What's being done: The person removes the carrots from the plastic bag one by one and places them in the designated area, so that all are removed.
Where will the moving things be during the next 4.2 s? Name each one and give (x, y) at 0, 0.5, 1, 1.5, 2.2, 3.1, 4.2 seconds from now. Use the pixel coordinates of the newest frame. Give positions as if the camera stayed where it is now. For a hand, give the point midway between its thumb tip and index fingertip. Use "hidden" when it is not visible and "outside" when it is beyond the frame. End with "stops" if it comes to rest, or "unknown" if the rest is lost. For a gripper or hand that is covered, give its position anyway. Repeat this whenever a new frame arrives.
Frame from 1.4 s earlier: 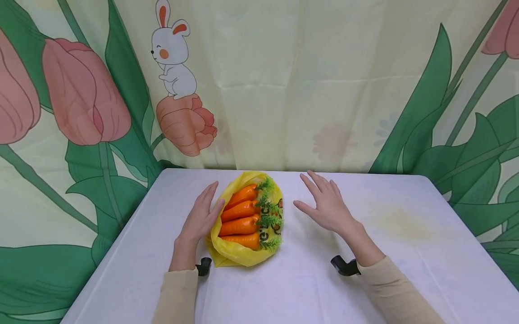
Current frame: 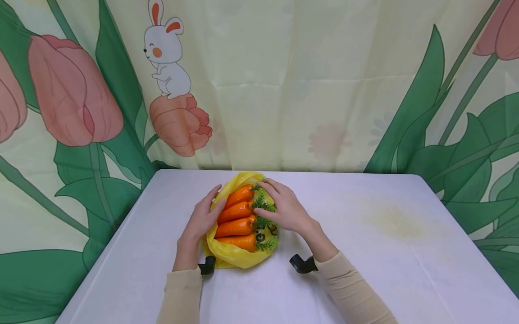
orange toy carrot with green leaves: (238, 227) (238, 227) (238, 227) (238, 227) (237, 228) (238, 228) (251, 212)
right hand: (258, 197) (250, 202) (246, 208) (240, 218) (238, 228) (240, 228) (262, 211)

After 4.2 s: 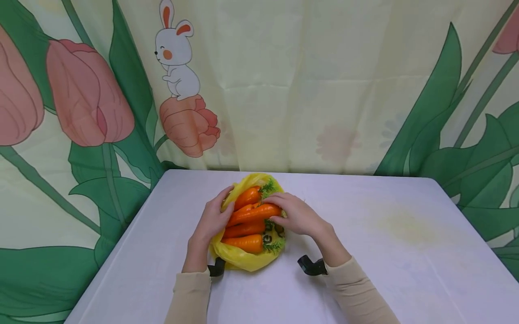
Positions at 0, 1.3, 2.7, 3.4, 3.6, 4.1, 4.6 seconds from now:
orange toy carrot with green leaves: (258, 213) (295, 193) (311, 189) stops
right hand: (269, 212) (308, 194) (323, 189) stops

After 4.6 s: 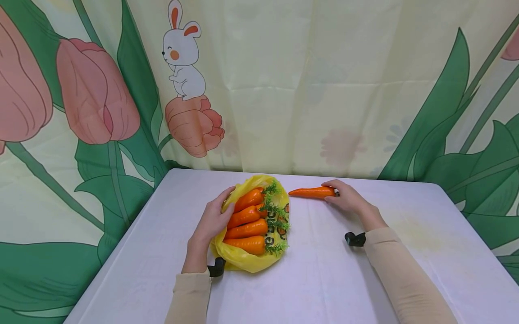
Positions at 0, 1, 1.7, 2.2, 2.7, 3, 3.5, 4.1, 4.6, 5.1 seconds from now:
right hand: (327, 192) (328, 192) (326, 194) (327, 193) (327, 192) (327, 190) (321, 193) (305, 197) (293, 196) (277, 198)

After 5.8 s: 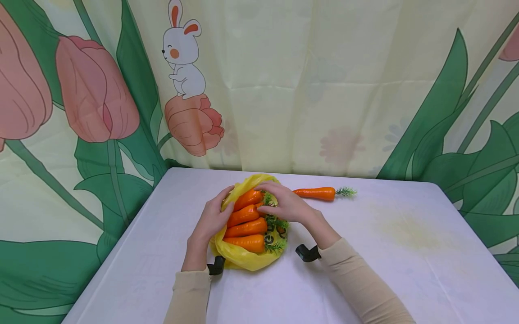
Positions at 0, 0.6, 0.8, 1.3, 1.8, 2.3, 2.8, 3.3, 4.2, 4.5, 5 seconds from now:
orange toy carrot with green leaves: (246, 214) (246, 214) (246, 214) (246, 214) (243, 216) (243, 216) (245, 213) (253, 210) (275, 201) (284, 197) (295, 194)
right hand: (257, 201) (249, 205) (247, 206) (244, 211) (244, 215) (244, 217) (247, 214) (260, 209) (283, 203) (292, 199) (303, 196)

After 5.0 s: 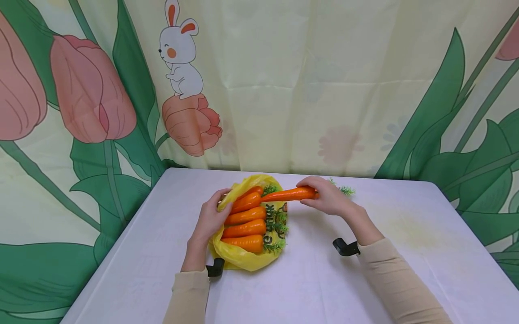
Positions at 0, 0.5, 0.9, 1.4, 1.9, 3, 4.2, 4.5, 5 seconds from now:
orange toy carrot with green leaves: (294, 194) (302, 195) (307, 195) (314, 199) (316, 204) stops
right hand: (302, 196) (311, 197) (316, 197) (325, 199) (326, 204) (328, 209) (329, 206) (329, 203) (318, 201)

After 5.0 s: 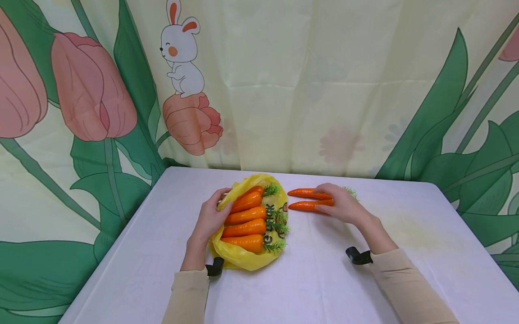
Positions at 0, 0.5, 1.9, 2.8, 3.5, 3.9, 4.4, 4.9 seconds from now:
orange toy carrot with green leaves: (246, 228) (246, 228) (246, 228) (246, 229) (246, 229) (247, 227) (252, 222) (258, 218)
right hand: (318, 201) (298, 202) (260, 214) (252, 227) (253, 229) (254, 228) (262, 223) (271, 219)

